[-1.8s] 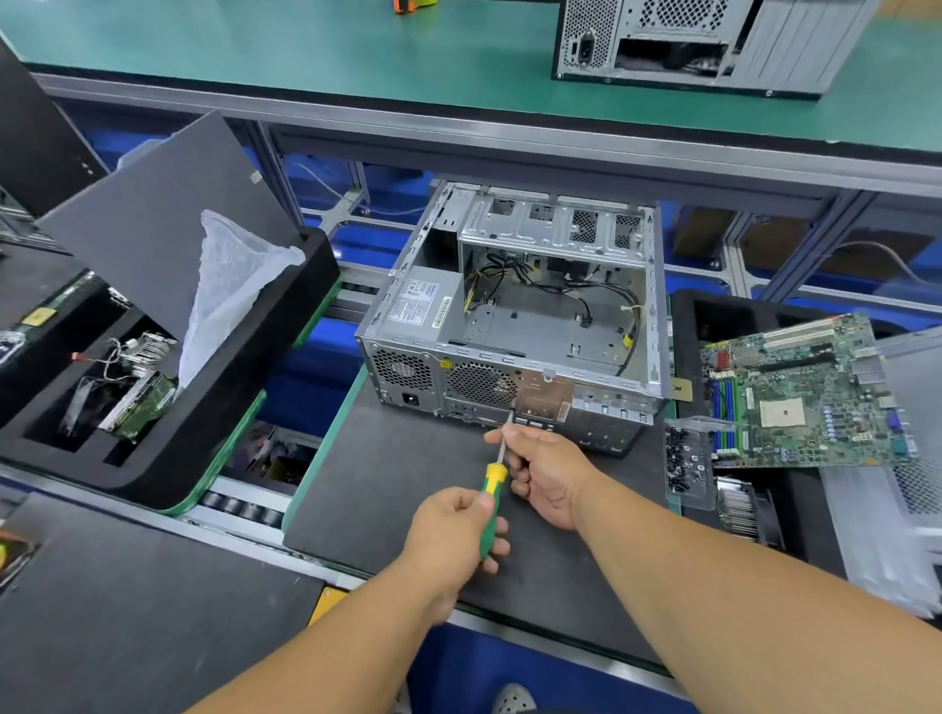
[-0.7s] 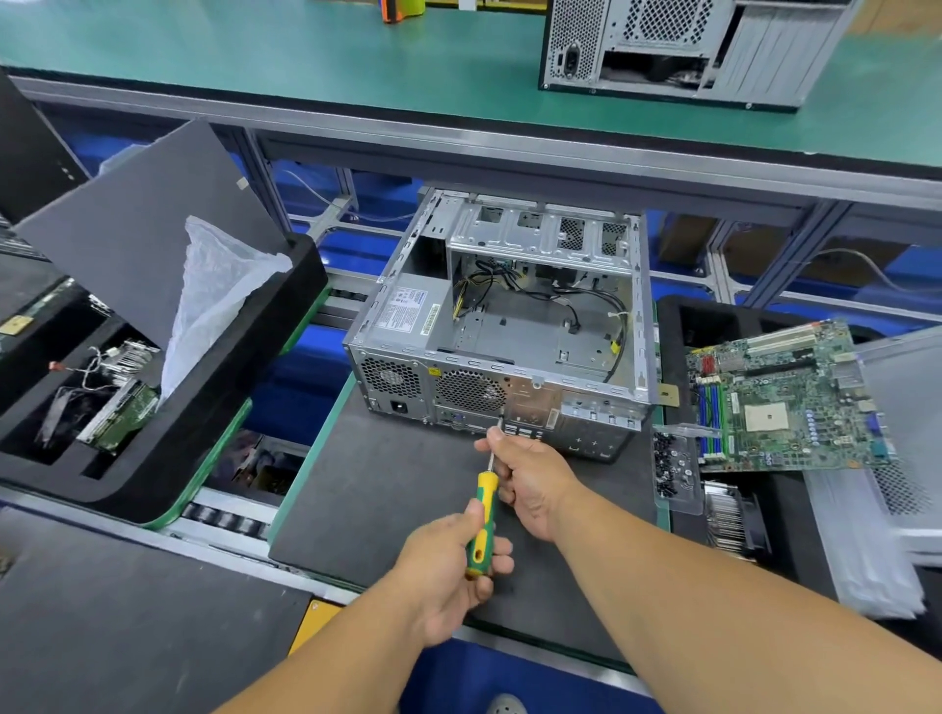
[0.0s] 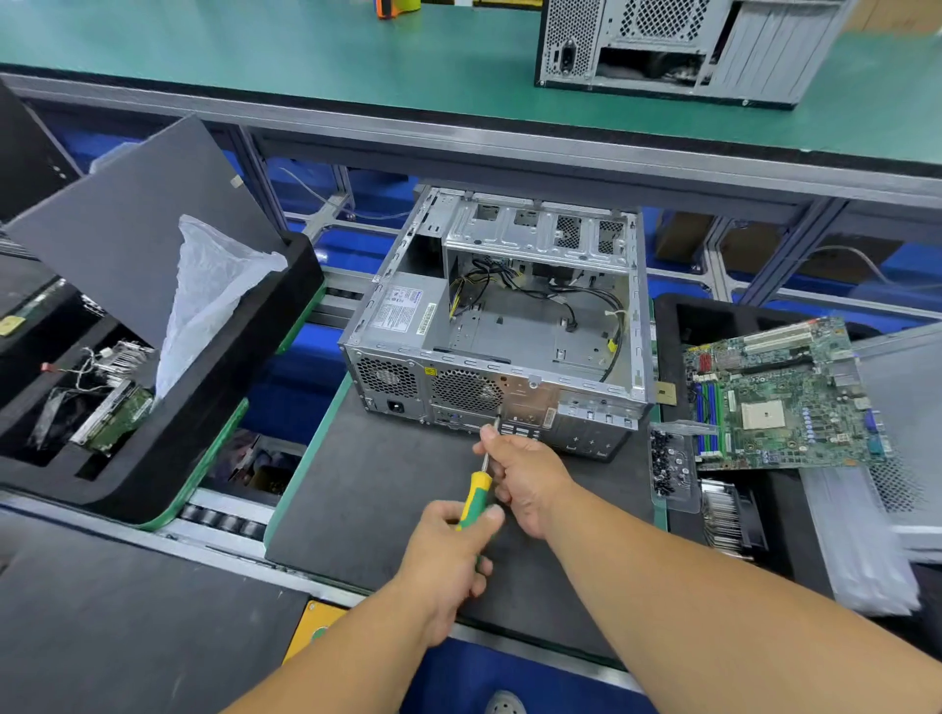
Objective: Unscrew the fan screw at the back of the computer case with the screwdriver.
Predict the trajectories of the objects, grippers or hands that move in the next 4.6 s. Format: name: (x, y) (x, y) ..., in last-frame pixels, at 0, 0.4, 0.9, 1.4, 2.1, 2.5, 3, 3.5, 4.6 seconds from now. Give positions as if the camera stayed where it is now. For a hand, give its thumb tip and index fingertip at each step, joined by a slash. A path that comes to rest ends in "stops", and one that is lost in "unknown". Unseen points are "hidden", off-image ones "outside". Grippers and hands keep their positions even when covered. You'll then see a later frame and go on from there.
left hand: (491, 510)/(481, 521) (475, 504)/(494, 530) (443, 494)/(469, 521) (480, 498)/(471, 520) (479, 495)/(491, 522) (472, 494)/(452, 521) (483, 500)/(468, 518) (487, 500)/(458, 518) (451, 479)/(486, 520)

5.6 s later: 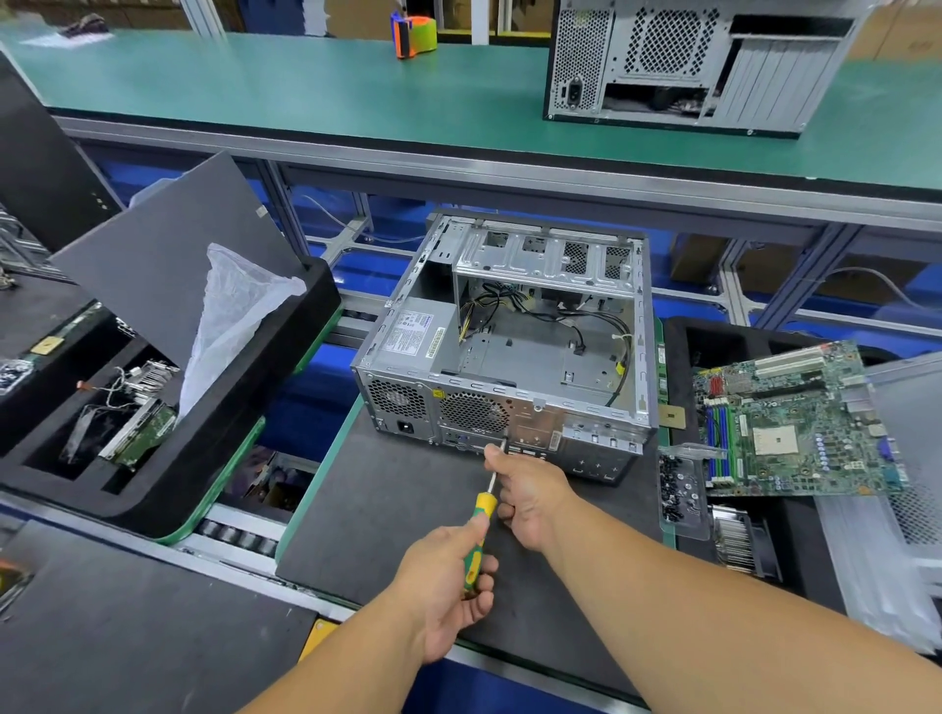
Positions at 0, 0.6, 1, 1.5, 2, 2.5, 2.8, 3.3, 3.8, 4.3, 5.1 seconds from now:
green and yellow screwdriver: (484, 511) (482, 512) (481, 518) (480, 516) (484, 516) (481, 512) (478, 512) (476, 533) (472, 528) (483, 482) (485, 481)
left hand: (488, 517)/(489, 540) (478, 516)/(490, 543) (474, 530)/(484, 549) (473, 529)/(480, 545) (475, 527)/(486, 547) (482, 513)/(484, 536) (485, 533)/(482, 540) (479, 557)/(475, 565) (472, 555)/(464, 569) (482, 517)/(476, 522) (492, 508)/(467, 513)
right hand: (484, 451)/(486, 464) (484, 451)/(489, 461) (498, 455)/(486, 458) (497, 453)/(483, 449) (501, 451)/(487, 450) (496, 453)/(489, 451) (489, 451)/(495, 453) (510, 452)/(485, 469) (522, 484)/(517, 481) (502, 424)/(481, 426) (504, 421)/(481, 423)

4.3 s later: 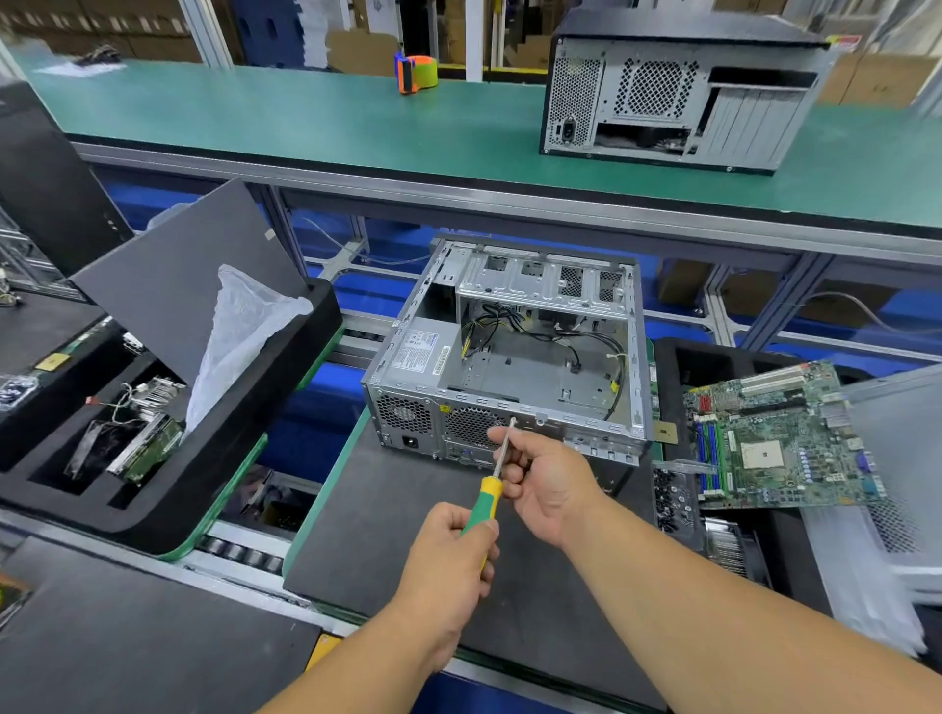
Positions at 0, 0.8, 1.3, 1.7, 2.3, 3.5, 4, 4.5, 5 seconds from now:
left hand: (488, 526)/(483, 531) (498, 517)/(475, 522) (480, 501)/(494, 522) (509, 505)/(496, 527) (517, 497)/(500, 520) (497, 487)/(498, 520) (519, 498)/(500, 524) (522, 511)/(499, 530) (516, 508)/(500, 531)
right hand: (505, 437)/(486, 439) (508, 434)/(486, 436) (505, 424)/(489, 439) (545, 410)/(533, 416) (504, 385)/(531, 404) (503, 386)/(530, 404) (504, 388)/(529, 401) (504, 387)/(535, 396) (504, 387)/(530, 401)

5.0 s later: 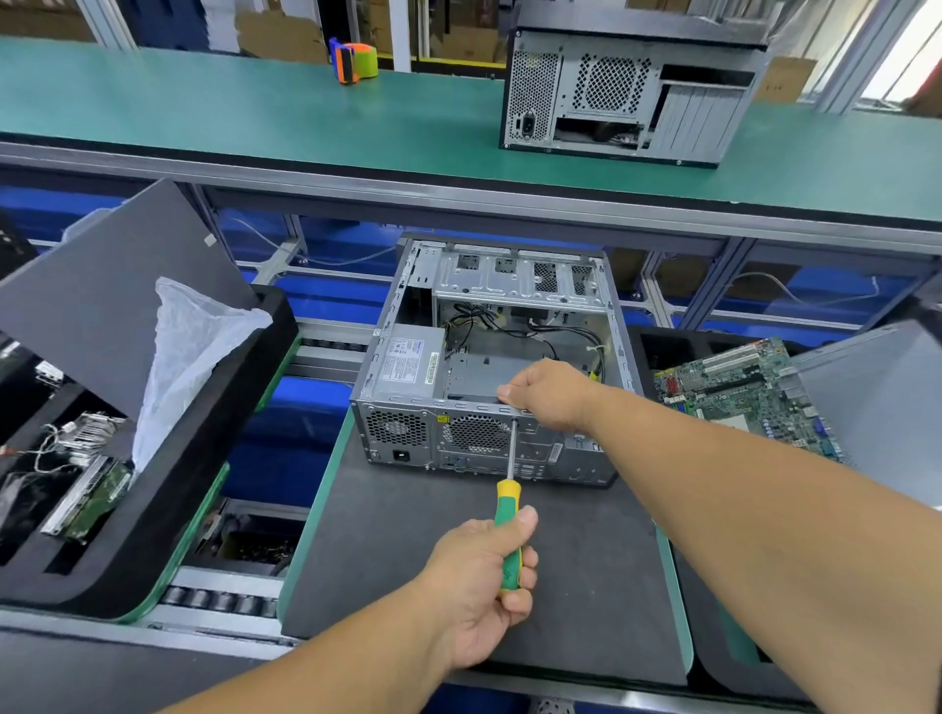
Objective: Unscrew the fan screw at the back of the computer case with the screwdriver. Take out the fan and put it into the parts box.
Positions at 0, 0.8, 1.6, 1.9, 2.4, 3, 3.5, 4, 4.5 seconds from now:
black square case fan: hidden hidden hidden hidden (498, 376) (644, 420) (589, 533) hidden hidden
left hand: (538, 515)/(521, 539) (492, 505)/(538, 541) (482, 499)/(528, 538) (518, 501)/(515, 530) (524, 507)/(525, 530) (520, 505)/(522, 525) (527, 508)/(532, 529) (521, 510)/(529, 530) (507, 522)/(512, 543)
right hand: (501, 390)/(530, 402) (501, 388)/(536, 404) (504, 387)/(537, 398) (504, 386)/(536, 400) (527, 350)/(549, 376) (667, 445)/(683, 481) (623, 558)/(619, 575) (541, 464)/(526, 464) (517, 427)/(490, 431)

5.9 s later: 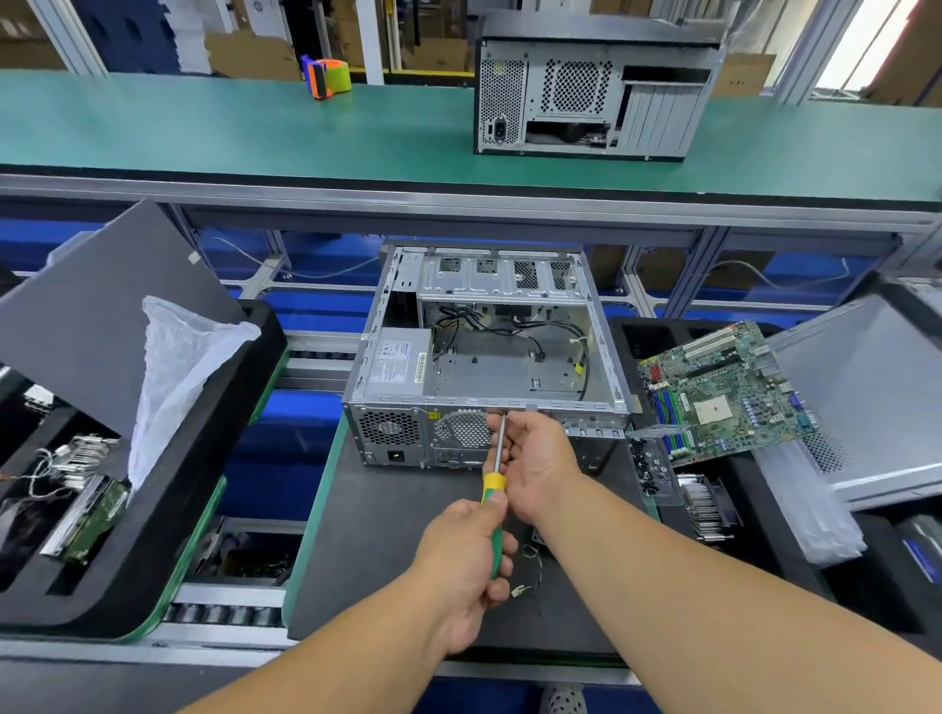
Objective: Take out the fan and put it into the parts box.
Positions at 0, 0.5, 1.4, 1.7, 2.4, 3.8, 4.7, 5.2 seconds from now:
green and yellow screwdriver: (495, 492) (491, 496) (471, 484) (464, 480) (552, 490) (529, 500) (817, 487) (883, 488)
black square case fan: hidden hidden hidden hidden (588, 521) (576, 521) (922, 576) (940, 578)
left hand: (502, 496)/(502, 520) (498, 499)/(499, 524) (479, 490)/(481, 512) (472, 487)/(476, 506) (560, 503)/(555, 523) (563, 524)/(549, 535) (855, 509)/(864, 532) (918, 505)/(930, 524)
right hand: (503, 421)/(481, 422) (498, 422)/(485, 422) (492, 423)/(499, 428) (508, 447)/(511, 444) (672, 495)/(665, 494) (547, 571)/(571, 480) (895, 547)/(890, 564) (896, 566)/(865, 574)

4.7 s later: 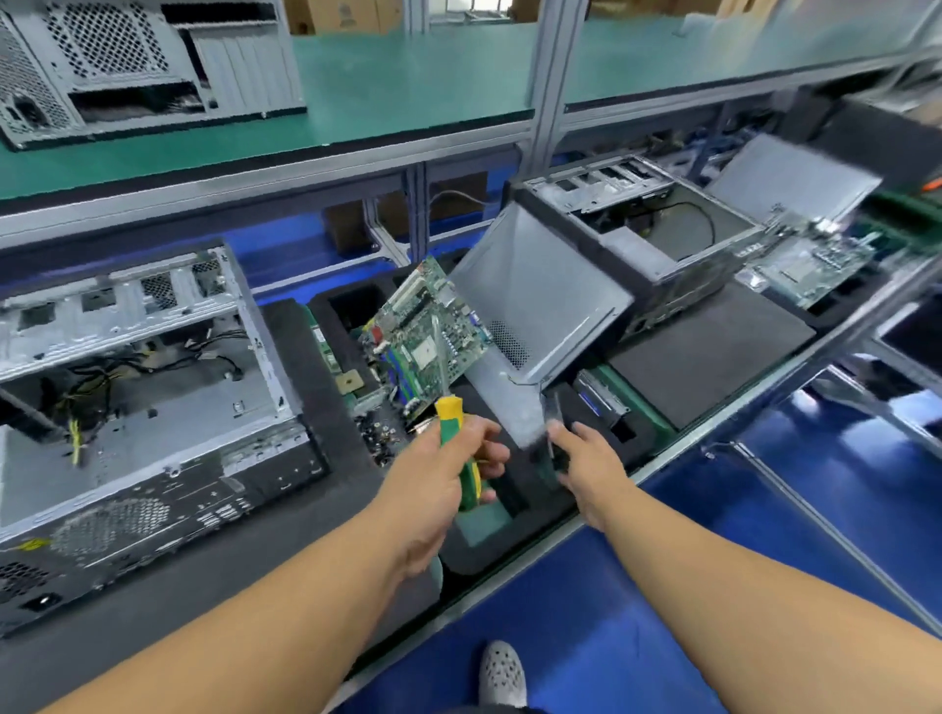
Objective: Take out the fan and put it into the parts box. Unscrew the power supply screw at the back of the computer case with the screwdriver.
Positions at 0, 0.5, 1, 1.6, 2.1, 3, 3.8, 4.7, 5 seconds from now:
green and yellow screwdriver: (450, 415) (515, 381) (476, 379) (427, 396) (424, 411) (380, 436) (110, 481) outside outside
black square case fan: (558, 436) (576, 426) (565, 413) (563, 414) (488, 459) (470, 494) hidden hidden hidden
left hand: (478, 421)/(494, 435) (537, 384)/(552, 393) (495, 377)/(511, 384) (446, 392)/(461, 397) (444, 405)/(455, 408) (403, 433)/(419, 440) (118, 496)/(155, 494) outside outside
right hand: (547, 417)/(564, 422) (563, 424)/(556, 436) (545, 408)/(534, 420) (538, 449)/(573, 393) (500, 482)/(463, 441) (464, 494)/(475, 473) (117, 434)/(112, 456) outside outside

